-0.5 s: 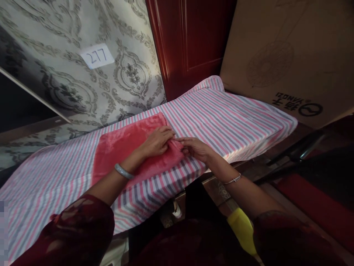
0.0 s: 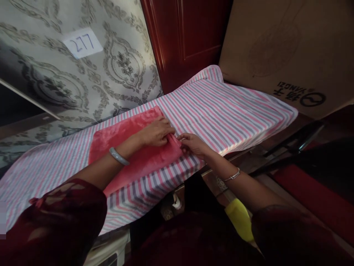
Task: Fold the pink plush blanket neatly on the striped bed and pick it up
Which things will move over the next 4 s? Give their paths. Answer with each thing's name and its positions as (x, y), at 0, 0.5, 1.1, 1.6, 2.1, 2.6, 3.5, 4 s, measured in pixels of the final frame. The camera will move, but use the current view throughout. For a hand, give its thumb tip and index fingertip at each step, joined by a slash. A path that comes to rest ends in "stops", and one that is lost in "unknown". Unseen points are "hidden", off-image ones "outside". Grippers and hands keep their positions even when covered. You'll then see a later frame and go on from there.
left hand: (164, 139)/(172, 138) (166, 139)/(168, 140) (171, 134)/(178, 129) (118, 135)/(113, 129) (123, 140)/(116, 135) (123, 140)/(116, 135) (118, 134)/(114, 133) (113, 132)/(109, 130)
right hand: (178, 143)/(177, 141) (171, 147)/(174, 145) (176, 147)/(175, 143) (145, 126)/(146, 115) (150, 130)/(153, 122) (150, 130)/(152, 121) (143, 122)/(147, 120) (144, 119)/(146, 116)

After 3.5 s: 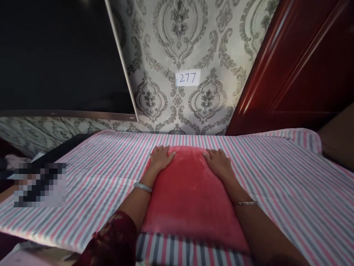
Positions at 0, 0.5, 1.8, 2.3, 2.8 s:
left hand: (175, 152)/(169, 146) (173, 148)/(167, 142) (137, 184)/(143, 172) (147, 173)/(148, 175) (150, 173)/(153, 172)
right hand: (205, 152)/(206, 150) (208, 151)/(208, 146) (257, 204)/(247, 185) (239, 187)/(236, 179) (232, 185)/(226, 191)

